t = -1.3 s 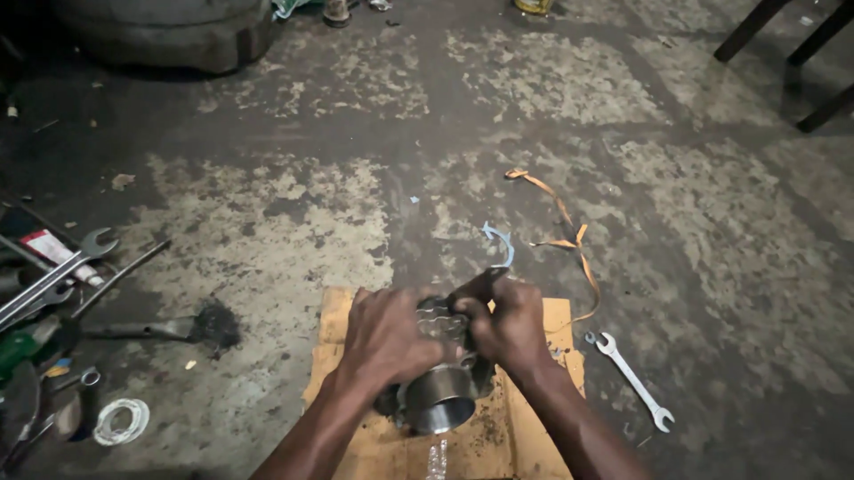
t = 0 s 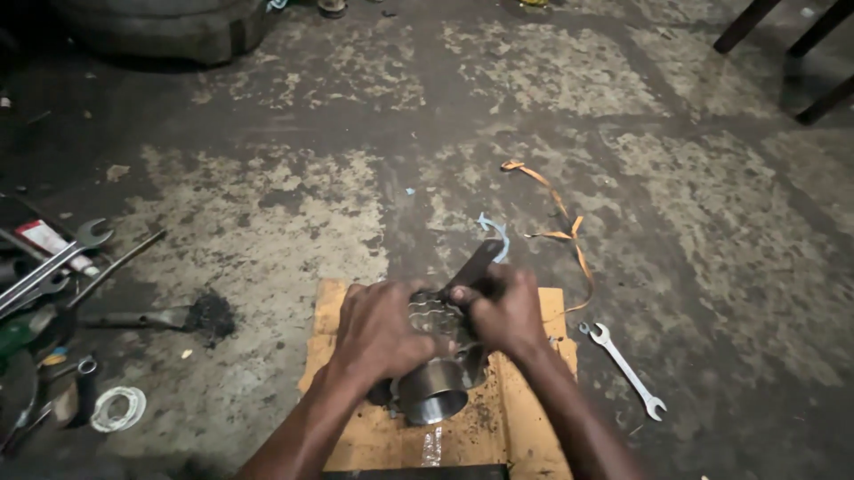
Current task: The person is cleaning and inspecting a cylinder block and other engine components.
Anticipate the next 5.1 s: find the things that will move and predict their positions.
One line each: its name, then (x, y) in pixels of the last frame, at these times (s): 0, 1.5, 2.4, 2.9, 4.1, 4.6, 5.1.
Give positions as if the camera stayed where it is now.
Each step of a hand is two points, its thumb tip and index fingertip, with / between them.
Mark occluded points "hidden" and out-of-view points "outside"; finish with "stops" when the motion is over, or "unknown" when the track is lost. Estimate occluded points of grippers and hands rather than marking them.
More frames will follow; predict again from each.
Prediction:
flat metal scraper blade: (472, 268) (491, 261) (551, 294) (512, 302) (534, 292) (552, 297) (545, 294)
left hand: (445, 353)/(432, 292) (442, 348)/(429, 297) (446, 344)/(420, 287) (445, 341)/(422, 285) (447, 335)/(425, 297) (465, 331)/(412, 285) (472, 372)/(447, 286)
right hand: (461, 294)/(464, 289) (468, 287)/(481, 284) (523, 307)/(522, 297) (499, 314)/(495, 309) (505, 303)/(503, 299) (526, 302)/(528, 311) (523, 292)/(519, 309)

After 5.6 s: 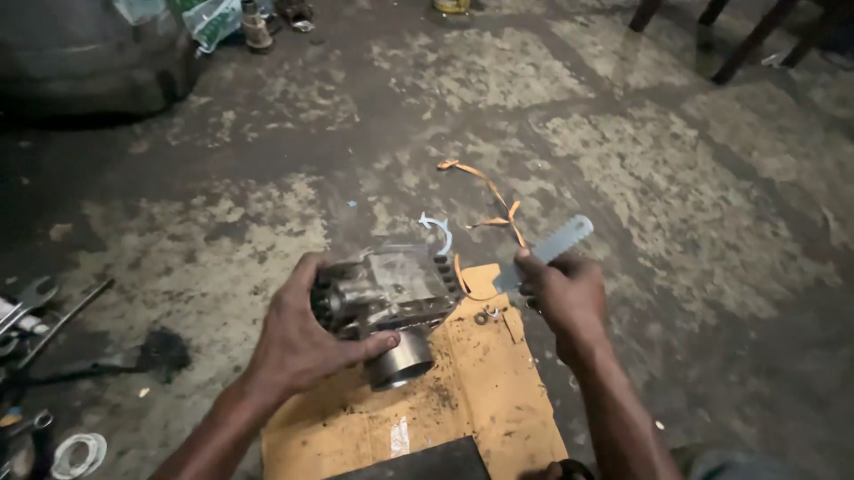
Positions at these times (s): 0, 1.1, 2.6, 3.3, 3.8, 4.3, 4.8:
metal engine cylinder block: (387, 304) (389, 337) (392, 339) (394, 343) (394, 334) (394, 332) (390, 317)
flat metal scraper blade: (547, 251) (448, 287) (436, 279) (490, 256) (518, 270) (460, 306) (465, 305)
left hand: (386, 346)/(347, 263) (401, 373)/(382, 293) (398, 381)/(383, 300) (398, 379)/(378, 305) (403, 370)/(379, 298) (405, 370)/(383, 298) (406, 348)/(365, 293)
right hand: (523, 254)/(524, 267) (415, 304)/(427, 312) (437, 310)/(461, 285) (472, 274)/(472, 283) (498, 291)/(492, 295) (451, 333)/(450, 326) (435, 317)/(444, 311)

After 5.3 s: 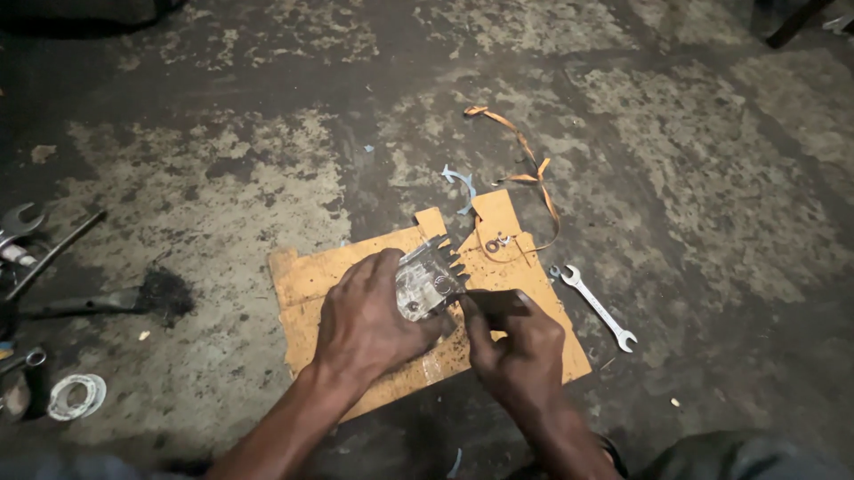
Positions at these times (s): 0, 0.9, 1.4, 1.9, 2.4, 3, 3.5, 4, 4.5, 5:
metal engine cylinder block: (423, 284) (428, 279) (422, 271) (423, 267) (424, 275) (428, 274) (427, 277) (433, 277) stops
flat metal scraper blade: (491, 301) (469, 312) (500, 282) (490, 253) (474, 265) (506, 259) (494, 252) (517, 264) (479, 290) (484, 280)
left hand: (446, 324)/(397, 259) (448, 313)/(402, 262) (444, 306)/(383, 243) (442, 303)/(385, 240) (436, 311)/(384, 238) (437, 311)/(389, 238) (434, 319)/(383, 243) (450, 317)/(389, 237) (439, 316)/(392, 241) (437, 312)/(396, 244)
right hand: (469, 307)/(471, 295) (464, 311)/(466, 289) (470, 287)/(474, 280) (459, 281)/(473, 291) (461, 284)/(458, 282) (464, 281)/(466, 287) (463, 281)/(457, 279) (473, 292)/(475, 287) (448, 310)/(454, 309) (447, 307)/(455, 311)

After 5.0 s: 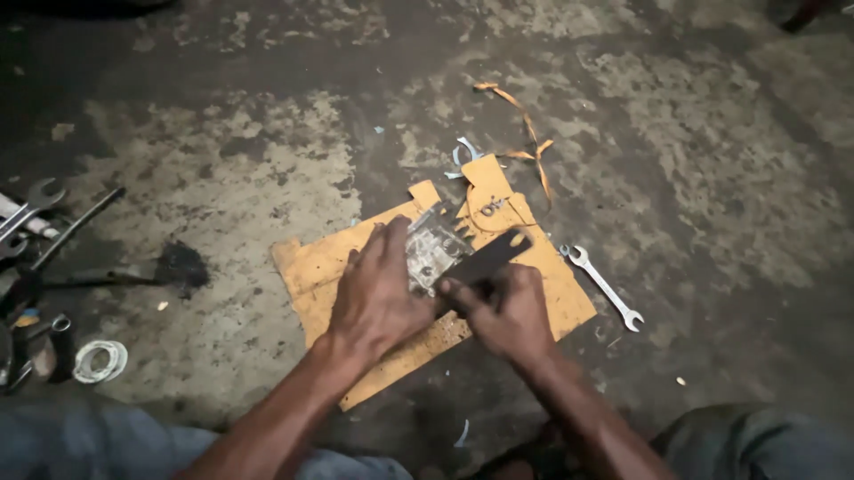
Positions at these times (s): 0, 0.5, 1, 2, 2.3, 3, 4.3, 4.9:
flat metal scraper blade: (486, 260) (479, 265) (571, 244) (472, 263) (496, 247) (494, 253) (541, 234) (506, 235)
right hand: (448, 285)/(456, 290) (447, 281)/(453, 279) (518, 257)/(523, 240) (448, 274)/(455, 270) (454, 275)/(460, 273) (457, 268)/(465, 270) (497, 246)/(493, 257) (473, 241)/(490, 262)

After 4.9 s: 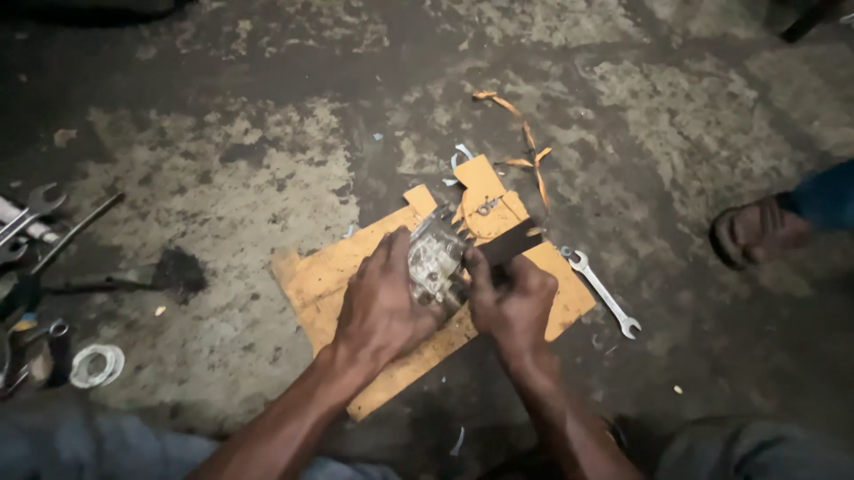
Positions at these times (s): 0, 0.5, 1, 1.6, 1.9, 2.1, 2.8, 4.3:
flat metal scraper blade: (506, 245) (508, 261) (490, 271) (508, 261) (522, 261) (508, 269) (485, 290) (525, 252)
left hand: (444, 299)/(401, 228) (435, 303)/(396, 222) (441, 302)/(400, 233) (436, 311)/(403, 239) (440, 314)/(409, 244) (442, 314)/(407, 240) (430, 314)/(406, 238) (450, 298)/(405, 247)
right hand: (473, 251)/(490, 272) (471, 275)/(494, 298) (466, 270)/(471, 264) (485, 257)/(490, 256) (485, 261)/(492, 262) (470, 280)/(480, 278) (464, 286)/(470, 286) (483, 269)/(482, 267)

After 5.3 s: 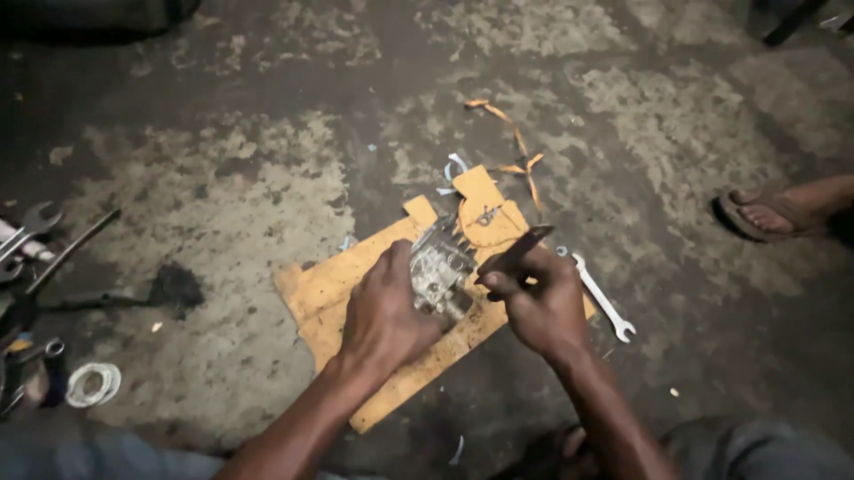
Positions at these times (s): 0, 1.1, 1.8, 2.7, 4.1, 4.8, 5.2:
flat metal scraper blade: (514, 253) (541, 258) (504, 240) (531, 227) (506, 220) (483, 224) (488, 217)
left hand: (444, 314)/(407, 256) (448, 310)/(408, 260) (448, 312)/(409, 261) (445, 323)/(400, 252) (449, 318)/(411, 236) (444, 315)/(416, 237) (451, 309)/(419, 245)
right hand: (492, 277)/(487, 271) (499, 260)/(495, 267) (482, 268)/(477, 261) (482, 251)/(491, 249) (475, 236)/(482, 237) (449, 242)/(454, 239) (452, 237)/(458, 244)

